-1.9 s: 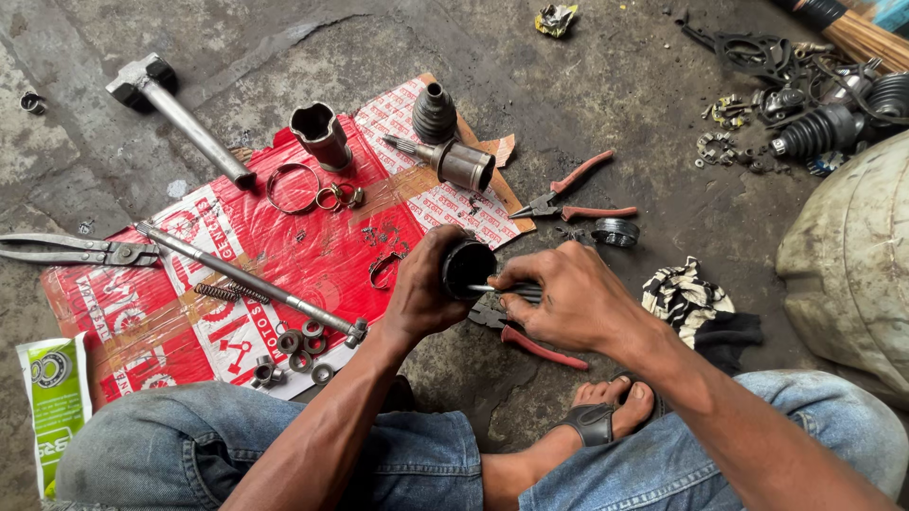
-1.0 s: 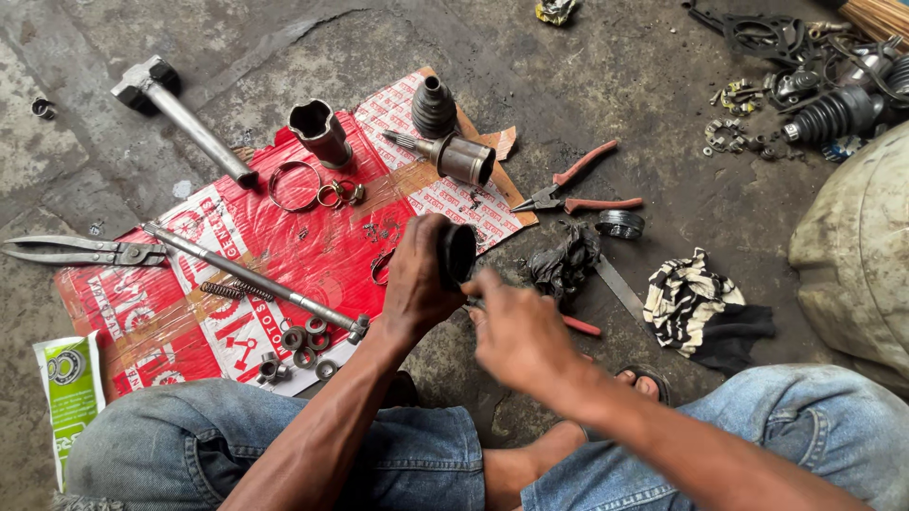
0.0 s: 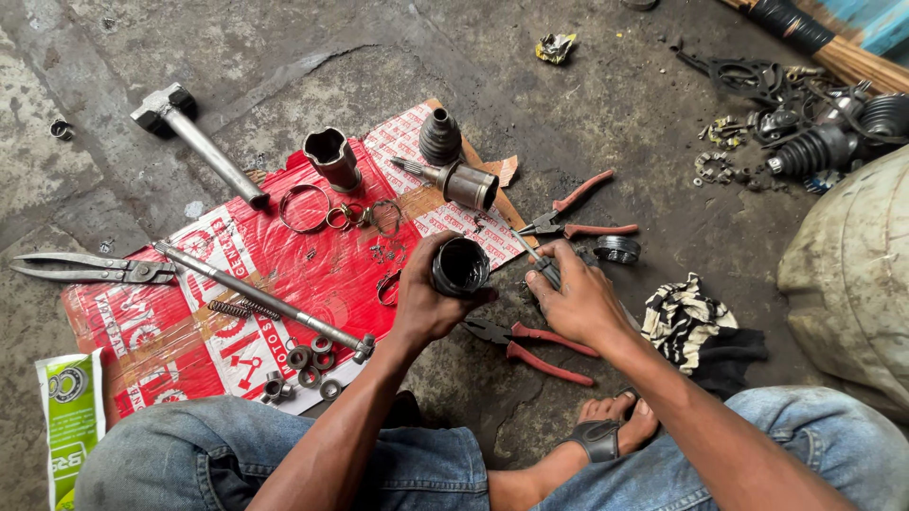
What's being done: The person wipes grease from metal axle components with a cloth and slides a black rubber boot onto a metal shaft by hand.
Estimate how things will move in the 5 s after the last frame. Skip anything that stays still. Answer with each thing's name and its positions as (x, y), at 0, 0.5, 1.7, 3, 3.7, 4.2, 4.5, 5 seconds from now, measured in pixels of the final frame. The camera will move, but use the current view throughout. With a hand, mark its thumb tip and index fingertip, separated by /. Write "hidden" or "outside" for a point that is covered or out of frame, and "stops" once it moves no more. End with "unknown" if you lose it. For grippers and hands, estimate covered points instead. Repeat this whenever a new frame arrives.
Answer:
black ribbed rubber boot: (460, 267) (465, 281) (461, 292) (465, 300) (413, 266) (442, 275) (447, 283) (475, 304)
small screwdriver: (541, 263) (553, 258) (604, 293) hidden hidden hidden hidden hidden
left hand: (496, 295)/(461, 237) (491, 311)/(469, 243) (489, 332)/(472, 259) (461, 324)/(473, 283) (420, 274)/(401, 238) (463, 309)/(440, 255) (472, 314)/(444, 253) (488, 336)/(482, 269)
right hand: (529, 275)/(542, 257) (543, 283)/(560, 255) (640, 297)/(605, 282) (533, 296)/(497, 294) (545, 328)/(506, 275) (551, 322)/(563, 290) (552, 297)/(572, 287) (522, 320)/(490, 308)

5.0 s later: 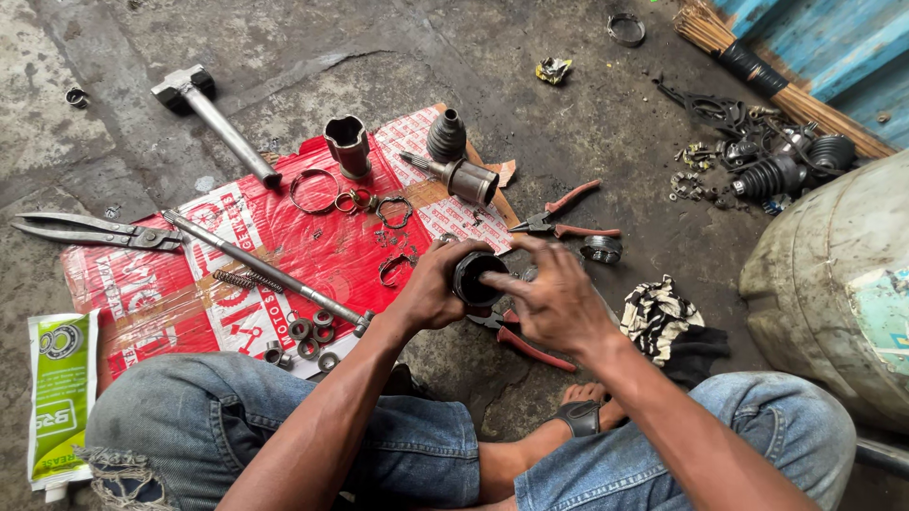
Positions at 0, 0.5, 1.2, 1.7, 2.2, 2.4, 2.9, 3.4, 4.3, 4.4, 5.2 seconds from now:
black ribbed rubber boot: (479, 278) (483, 280) (474, 274) (417, 221) (445, 240) (445, 243) (453, 254) (481, 299) (493, 270) (497, 271) (426, 244)
dark round metal ring: (601, 248) (601, 248) (601, 248) (601, 248) (591, 245) (586, 233) stops
left hand: (489, 308)/(487, 247) (466, 304)/(489, 251) (481, 270)/(486, 246) (447, 245)/(415, 204) (443, 260)/(449, 234) (438, 262)/(449, 230) (457, 281)/(471, 234) (450, 329)/(504, 280) (489, 279)/(497, 237) (490, 286)/(495, 238) (404, 203)/(436, 219)
right hand: (522, 293)/(494, 282) (518, 296)/(518, 301) (481, 343)/(440, 274) (545, 310)/(541, 248) (586, 285)/(561, 259) (574, 284)/(576, 285) (575, 290)/(586, 277) (551, 303)/(547, 274) (510, 308)/(524, 250) (503, 325)/(506, 281) (573, 303)/(572, 259)

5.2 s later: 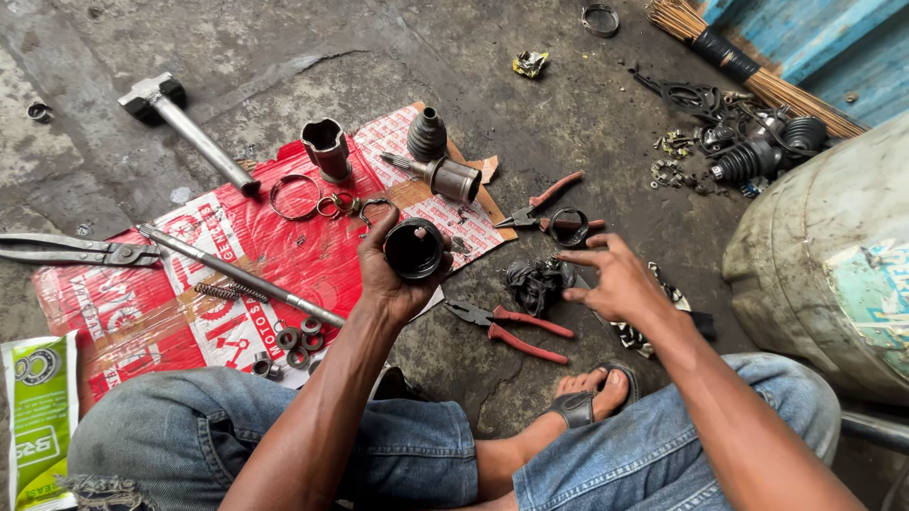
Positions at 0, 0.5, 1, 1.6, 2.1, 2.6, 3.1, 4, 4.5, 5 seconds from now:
black ribbed rubber boot: (413, 248) (435, 249) (460, 258) (489, 264) (454, 237) (410, 237) (422, 252) (444, 267) (451, 277) (459, 276)
black and white striped cloth: (665, 309) (665, 309) (665, 309) (665, 309) (665, 309) (665, 309) (665, 309) (584, 238) (503, 254) (498, 273)
left hand: (389, 208)/(422, 223) (417, 220)/(455, 223) (433, 232)/(463, 233) (491, 262)/(454, 218) (464, 252)/(403, 187) (380, 219)/(400, 211) (399, 226)/(414, 222) (429, 220)/(457, 232) (441, 240)/(462, 243) (445, 253)/(463, 238)
right hand: (562, 300)/(559, 256) (547, 281)/(557, 271) (517, 289)/(505, 269) (477, 306)/(497, 246) (515, 325)/(490, 253) (546, 316)/(564, 272) (547, 297)/(576, 280) (612, 249)/(594, 240) (510, 259)/(522, 264) (496, 343)/(493, 299)

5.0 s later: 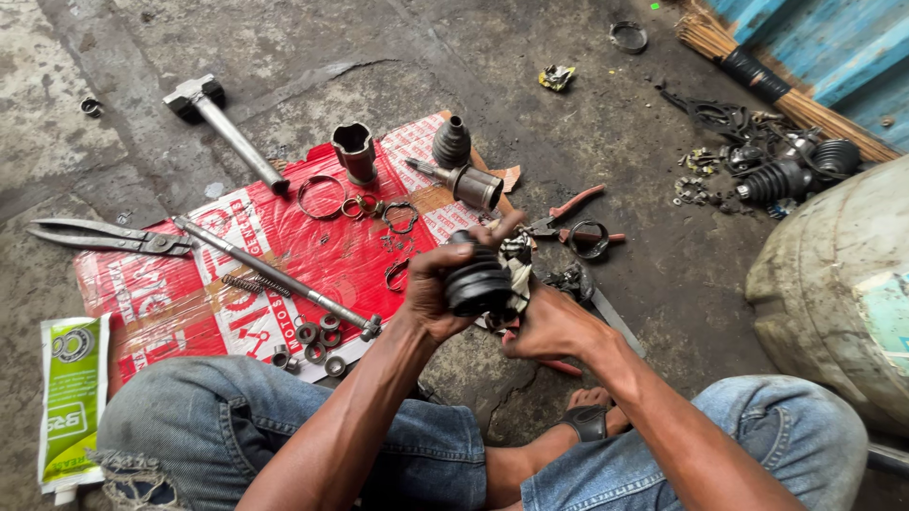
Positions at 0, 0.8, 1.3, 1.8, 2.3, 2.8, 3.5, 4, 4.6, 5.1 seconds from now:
black ribbed rubber boot: (476, 277) (475, 267) (438, 262) (461, 266) (489, 281) (479, 263) (477, 269) (477, 257) (437, 251) (484, 263)
black and white striped cloth: (514, 277) (501, 296) (552, 241) (516, 297) (531, 276) (510, 319) (525, 279) (509, 268) (513, 257) (523, 268)
left hand: (464, 253)/(482, 240) (451, 240)/(462, 234) (423, 224)/(436, 229) (443, 229)/(471, 235) (481, 254)/(492, 259) (461, 284)/(511, 248) (479, 224)/(490, 228) (480, 218)/(485, 241) (400, 214)/(448, 211) (491, 244)/(502, 257)
right hand: (510, 347)/(508, 303) (502, 308)/(489, 270) (601, 222)/(583, 222) (518, 305)/(518, 287) (508, 335)/(508, 328) (521, 346)/(480, 293) (464, 350)/(460, 309) (489, 332)/(482, 305) (512, 330)/(499, 274) (501, 329)/(494, 309)

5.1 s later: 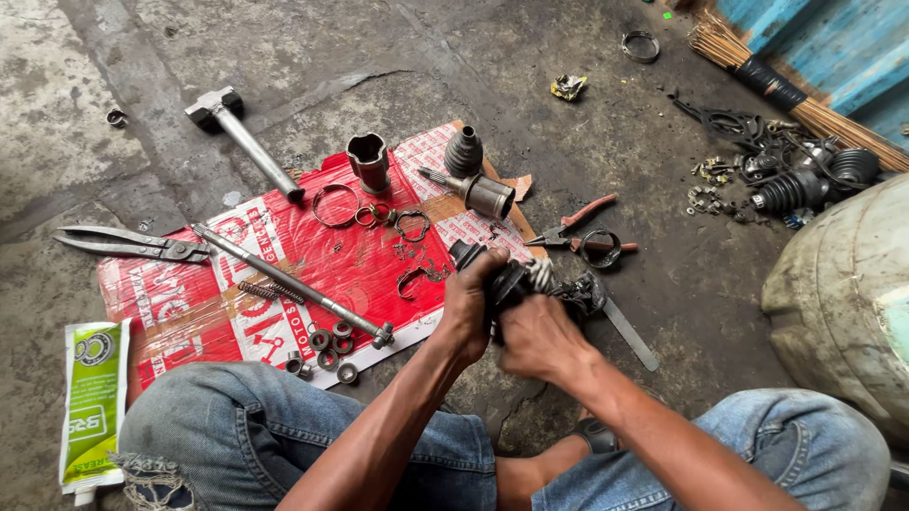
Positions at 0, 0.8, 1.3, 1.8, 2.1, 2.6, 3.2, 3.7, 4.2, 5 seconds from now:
black ribbed rubber boot: (493, 275) (477, 263) (479, 276) (467, 340) (479, 324) (385, 203) (343, 244) (333, 271) stops
black and white striped cloth: (531, 280) (541, 270) (521, 306) (522, 305) (539, 301) (597, 213) (743, 260) (562, 333) (485, 334) (458, 342)
left hand: (500, 257)/(510, 268) (489, 291)/(491, 251) (491, 277)/(503, 255) (475, 341)/(511, 361) (462, 305)/(499, 319) (354, 207)/(407, 188) (364, 268)/(311, 233) (509, 272)/(524, 263) (490, 324)/(513, 314) (459, 297)/(467, 300)
right hand: (510, 341)/(502, 321) (538, 323)/(535, 280) (564, 354)/(550, 352) (539, 308)/(541, 310) (550, 316)/(548, 305) (680, 241)/(651, 200) (791, 199)/(750, 186) (538, 271)/(520, 286) (502, 216)/(507, 210) (416, 232)/(422, 217)

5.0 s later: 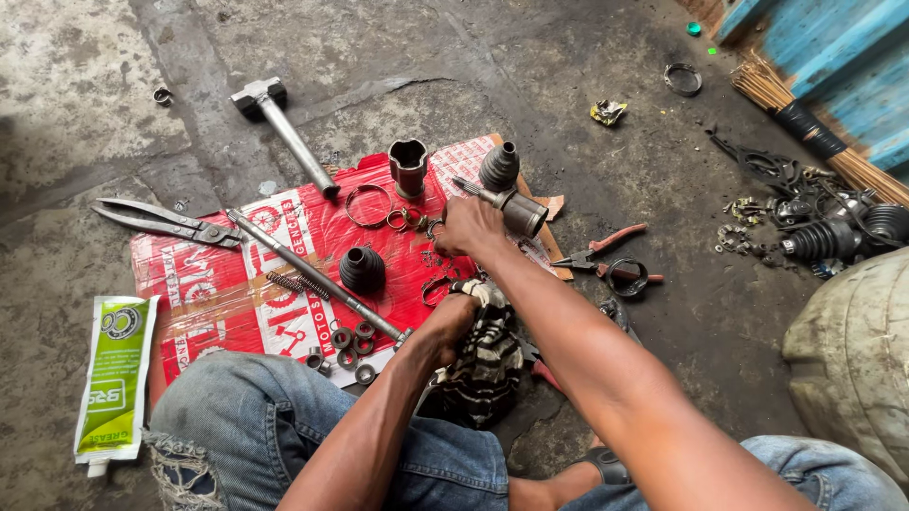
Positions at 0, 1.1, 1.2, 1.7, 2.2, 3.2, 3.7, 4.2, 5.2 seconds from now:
black and white striped cloth: (479, 355) (510, 305) (517, 306) (528, 309) (529, 307) (531, 301) (523, 315) (536, 314) (521, 312)
left hand: (485, 309)/(492, 313) (497, 268)/(526, 269) (511, 287)/(533, 288) (488, 267)/(488, 279) (527, 306)/(537, 299) (523, 290)/(527, 285) (503, 283)/(521, 289) (537, 319)/(539, 307) (509, 267)/(522, 295)
right hand: (447, 239)/(454, 225) (555, 313)/(570, 274) (533, 356)/(560, 275) (581, 284)/(567, 301) (542, 310)/(542, 281) (544, 299)/(546, 284) (551, 291)/(536, 312) (563, 289)/(546, 300) (555, 285)/(543, 316)

